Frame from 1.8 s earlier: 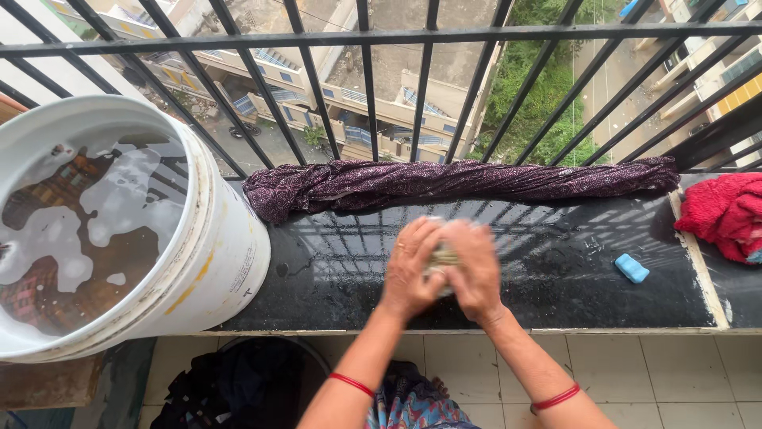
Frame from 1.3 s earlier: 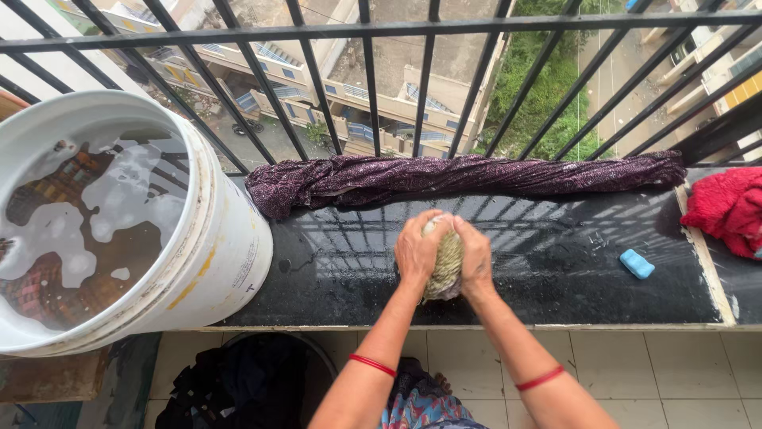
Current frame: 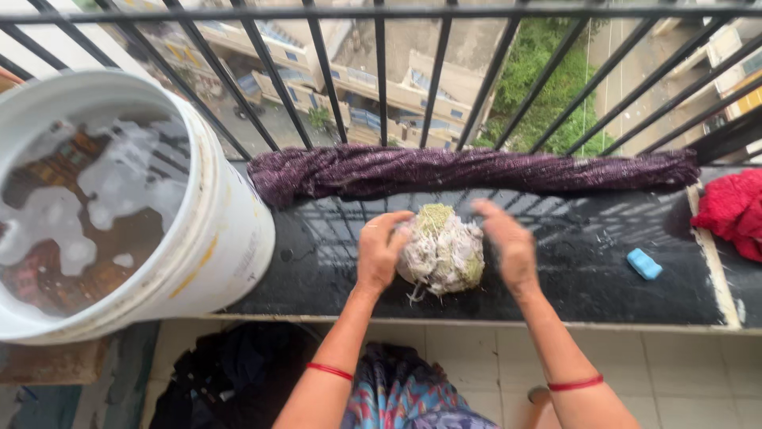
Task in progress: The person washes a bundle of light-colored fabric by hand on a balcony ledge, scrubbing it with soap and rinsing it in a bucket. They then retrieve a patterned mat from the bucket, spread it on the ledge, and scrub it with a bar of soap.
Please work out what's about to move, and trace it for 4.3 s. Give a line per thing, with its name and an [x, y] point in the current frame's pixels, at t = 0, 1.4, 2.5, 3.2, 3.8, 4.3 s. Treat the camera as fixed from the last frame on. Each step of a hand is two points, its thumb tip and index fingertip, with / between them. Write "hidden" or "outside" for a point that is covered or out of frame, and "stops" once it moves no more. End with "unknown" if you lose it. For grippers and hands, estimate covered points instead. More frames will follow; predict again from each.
left hand: [405, 234]/[407, 217] [444, 244]/[439, 229] [393, 222]/[384, 206] [393, 222]/[394, 213] [431, 238]/[427, 210] [409, 233]/[396, 214]
right hand: [497, 224]/[484, 206] [457, 249]/[450, 227] [524, 206]/[510, 202] [538, 209]/[524, 197] [446, 240]/[441, 219] [465, 236]/[455, 221]

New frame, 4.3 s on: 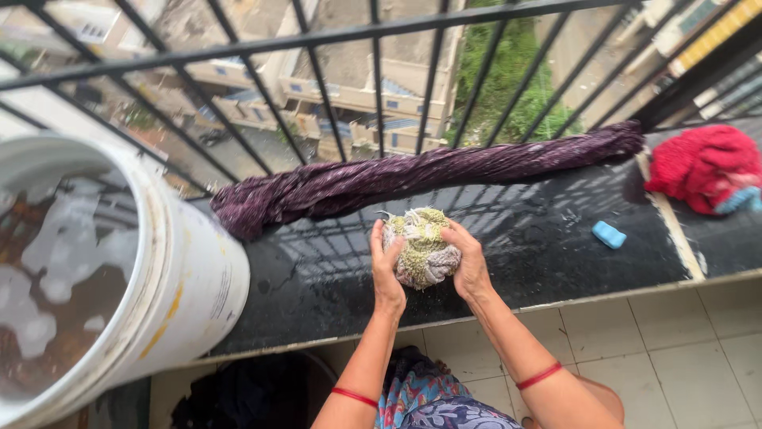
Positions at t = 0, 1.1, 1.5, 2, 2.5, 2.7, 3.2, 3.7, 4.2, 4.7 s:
white and pale green shaggy fabric bundle: [421, 248] [693, 204] [697, 207] [734, 203] outside outside hidden hidden hidden hidden
brown multicolored woven mat: [42, 286] [42, 286] [42, 286] [42, 286] [42, 286] [42, 286] [42, 286] [42, 286] [87, 242] [74, 251]
left hand: [392, 238]/[376, 221] [657, 195]/[633, 154] [615, 224]/[621, 187] [634, 220]/[643, 185] [598, 207]/[609, 183] [568, 194]/[573, 169] [490, 178]/[481, 149] [221, 191]/[220, 162] [141, 276]/[122, 231] [93, 253]/[94, 251]
right hand: [446, 231]/[435, 217] [686, 202]/[694, 199] [629, 219]/[666, 191] [652, 215]/[686, 186] [612, 205]/[617, 181] [580, 193]/[581, 170] [495, 181]/[490, 152] [257, 180]/[232, 162] [189, 248]/[159, 246] [163, 244]/[126, 216]

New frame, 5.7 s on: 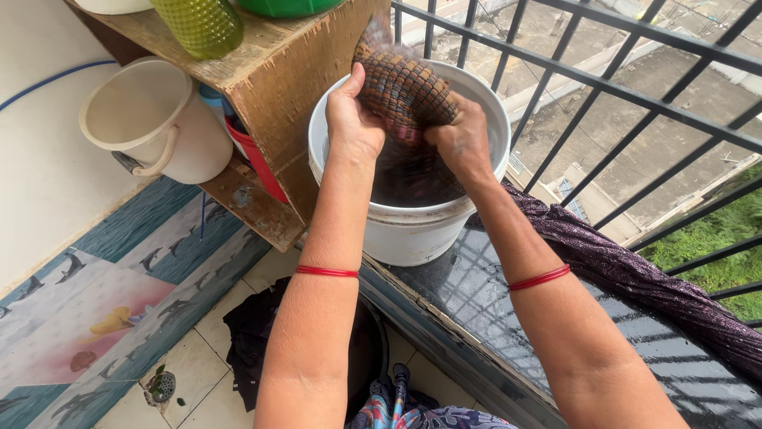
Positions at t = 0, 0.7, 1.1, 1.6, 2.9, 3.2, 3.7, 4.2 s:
brown multicolored woven mat: [406, 101] [453, 119] [418, 114] [385, 73] [400, 138] [401, 142] [404, 144] [416, 127]
left hand: [356, 62]/[373, 58] [462, 183]/[418, 81] [429, 111]/[412, 83] [378, 47]/[341, 35] [383, 96]/[382, 96] [388, 104]/[389, 107] [389, 106]/[384, 114] [342, 91]/[363, 76]
right hand: [430, 135]/[425, 101] [465, 110]/[475, 80] [455, 97]/[430, 27] [467, 99]/[451, 126] [413, 145]/[422, 131] [411, 160]/[414, 131] [411, 160]/[412, 138] [480, 96]/[479, 83]

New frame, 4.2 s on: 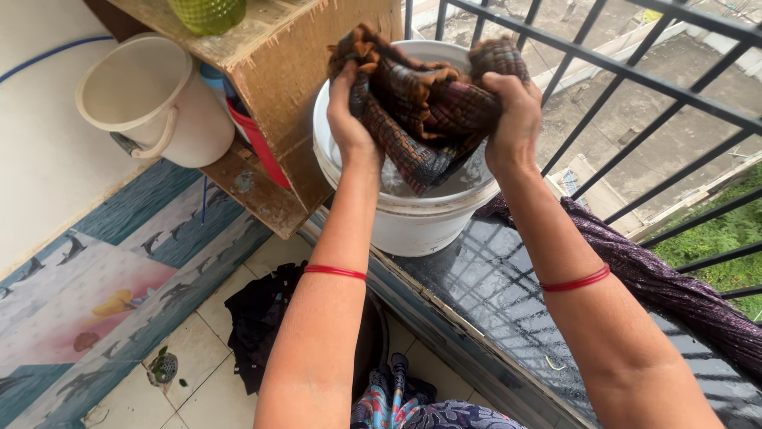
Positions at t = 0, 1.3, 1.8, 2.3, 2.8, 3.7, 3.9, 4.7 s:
brown multicolored woven mat: [426, 110] [451, 107] [451, 118] [436, 103] [463, 116] [416, 88] [412, 82] [438, 110]
left hand: [346, 69]/[368, 54] [417, 94]/[408, 33] [419, 97]/[411, 81] [358, 50]/[361, 54] [484, 160]/[449, 39] [360, 8]/[371, 11] [359, 16]/[356, 21] [444, 146]/[442, 32]
right hand: [492, 78]/[491, 64] [539, 28]/[515, 18] [546, 42]/[530, 32] [543, 52]/[525, 48] [474, 60]/[465, 56] [443, 175]/[418, 115] [409, 162]/[410, 123] [431, 106]/[457, 22]

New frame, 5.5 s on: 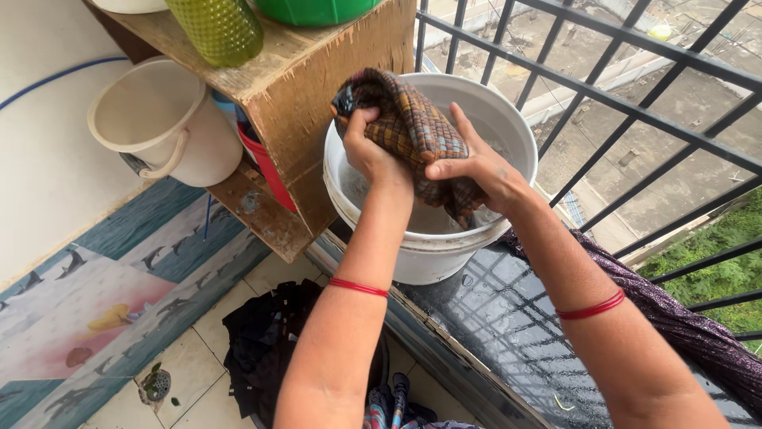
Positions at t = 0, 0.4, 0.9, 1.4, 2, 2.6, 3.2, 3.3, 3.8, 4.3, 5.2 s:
brown multicolored woven mat: [417, 133] [415, 134] [433, 117] [421, 140] [413, 147] [416, 148] [416, 149] [416, 150] [510, 118] [572, 330] [623, 343]
left hand: [369, 111]/[374, 96] [371, 112]/[378, 94] [370, 106]/[374, 2] [404, 91]/[394, 87] [389, 96]/[375, 97] [387, 99]/[386, 100] [383, 100]/[387, 103] [383, 100]/[386, 104] [474, 56]/[482, 42] [626, 245]/[622, 219] [569, 290]/[583, 279]
right hand: [432, 179]/[453, 106] [429, 194]/[447, 105] [466, 185]/[434, 162] [433, 189]/[433, 143] [431, 190]/[441, 157] [428, 187]/[435, 153] [428, 191]/[439, 151] [429, 192]/[440, 149] [508, 176]/[536, 118] [670, 325]/[671, 285] [717, 316]/[698, 315]

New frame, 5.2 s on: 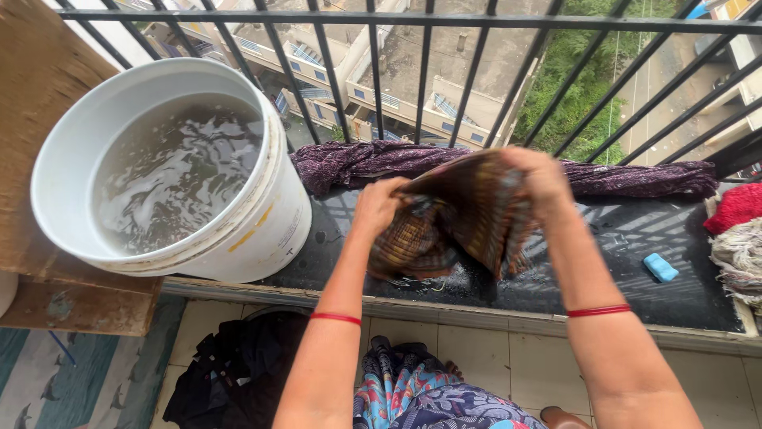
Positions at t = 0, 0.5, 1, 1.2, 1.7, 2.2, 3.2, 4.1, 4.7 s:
brown multicolored woven mat: [458, 220] [478, 230] [487, 227] [477, 209] [486, 206] [492, 226] [467, 222] [478, 233] [488, 230]
left hand: [406, 200]/[412, 184] [414, 207]/[412, 189] [411, 205]/[406, 190] [394, 206]/[377, 188] [455, 243]/[398, 196] [382, 202]/[398, 196] [379, 228]/[388, 203] [436, 221]/[407, 189] [409, 210]/[387, 187]
right hand: [509, 153]/[500, 160] [523, 209]/[525, 199] [462, 222]/[476, 216] [531, 174]/[545, 168] [504, 228]/[550, 181] [579, 198]/[576, 186] [597, 204]/[599, 198] [483, 230]/[498, 191] [517, 232]/[538, 195]

